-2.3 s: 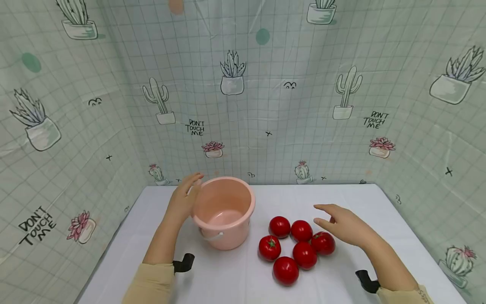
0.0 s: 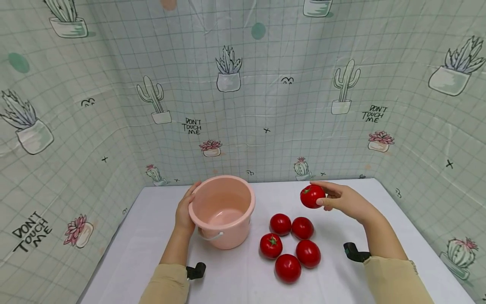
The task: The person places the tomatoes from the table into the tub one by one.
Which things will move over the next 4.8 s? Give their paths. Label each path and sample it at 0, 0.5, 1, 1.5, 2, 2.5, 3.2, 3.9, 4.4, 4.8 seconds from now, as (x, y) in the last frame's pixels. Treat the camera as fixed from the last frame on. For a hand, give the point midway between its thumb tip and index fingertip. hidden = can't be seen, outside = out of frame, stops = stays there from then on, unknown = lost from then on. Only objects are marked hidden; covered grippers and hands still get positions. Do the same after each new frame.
red tomato: (313, 196) (282, 180) (240, 188) (226, 201) (223, 211) (217, 223) stops
right hand: (314, 191) (283, 176) (240, 184) (224, 198) (220, 208) (225, 199) (284, 202) (310, 220) (314, 223) (310, 223)

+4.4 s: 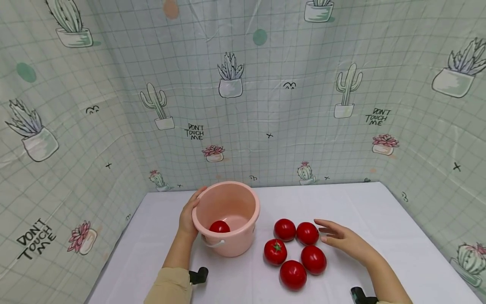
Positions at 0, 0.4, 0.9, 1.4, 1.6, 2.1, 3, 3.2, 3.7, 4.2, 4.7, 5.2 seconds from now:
red tomato: (308, 233) (308, 233) (307, 233) (307, 234) (307, 234) (308, 223) (298, 194) (291, 187) (266, 188) (243, 197) (227, 209) (240, 227)
right hand: (319, 227) (314, 227) (309, 226) (307, 229) (308, 229) (310, 217) (301, 188) (295, 182) (270, 183) (245, 192) (228, 203) (225, 209)

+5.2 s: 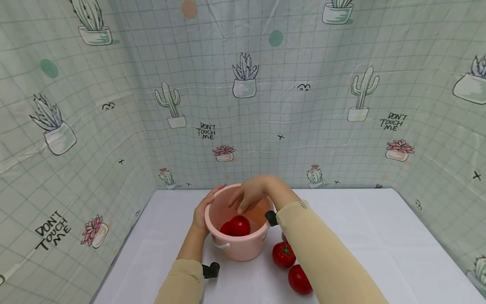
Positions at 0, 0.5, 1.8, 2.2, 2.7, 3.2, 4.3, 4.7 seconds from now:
red tomato: (324, 265) (324, 265) (324, 265) (324, 265) (324, 265) (324, 265) (319, 243) (314, 219)
right hand: (235, 210) (238, 209) (307, 209) (318, 234) (322, 254) (322, 257) (319, 236) (313, 214)

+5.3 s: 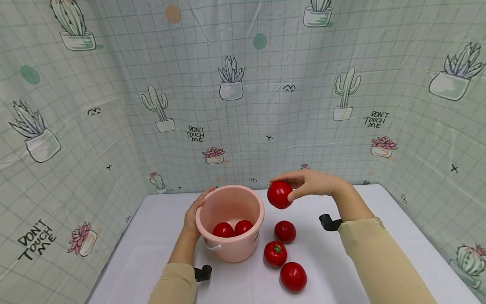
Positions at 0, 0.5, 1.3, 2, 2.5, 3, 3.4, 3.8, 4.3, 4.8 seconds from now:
red tomato: (280, 194) (256, 192) (233, 205) (221, 219) (222, 229) stops
right hand: (280, 190) (256, 187) (229, 201) (217, 217) (216, 221) (215, 217) (226, 202) (259, 195) (283, 211) (284, 220)

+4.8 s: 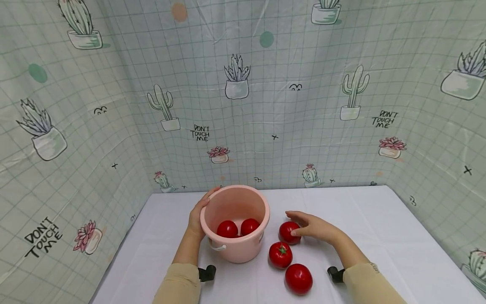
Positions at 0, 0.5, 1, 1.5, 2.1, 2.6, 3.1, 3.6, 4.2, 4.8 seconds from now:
red tomato: (290, 232) (290, 232) (291, 232) (290, 230) (289, 212) (286, 188) (272, 179) (255, 187) (234, 204) (223, 221)
right hand: (289, 221) (289, 224) (289, 226) (289, 224) (290, 207) (286, 184) (273, 175) (256, 182) (231, 199) (217, 219)

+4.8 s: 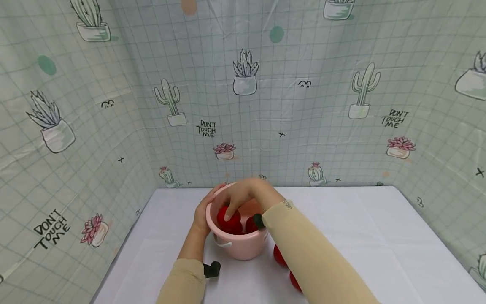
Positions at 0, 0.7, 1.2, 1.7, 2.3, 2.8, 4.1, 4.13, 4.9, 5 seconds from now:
red tomato with green stem: (279, 256) (279, 256) (279, 256) (279, 256) (279, 256) (288, 253) (290, 248) (290, 247) (292, 226) (291, 222)
right hand: (223, 216) (225, 216) (239, 196) (280, 200) (286, 240) (286, 246) (287, 242) (287, 242) (291, 219) (291, 216)

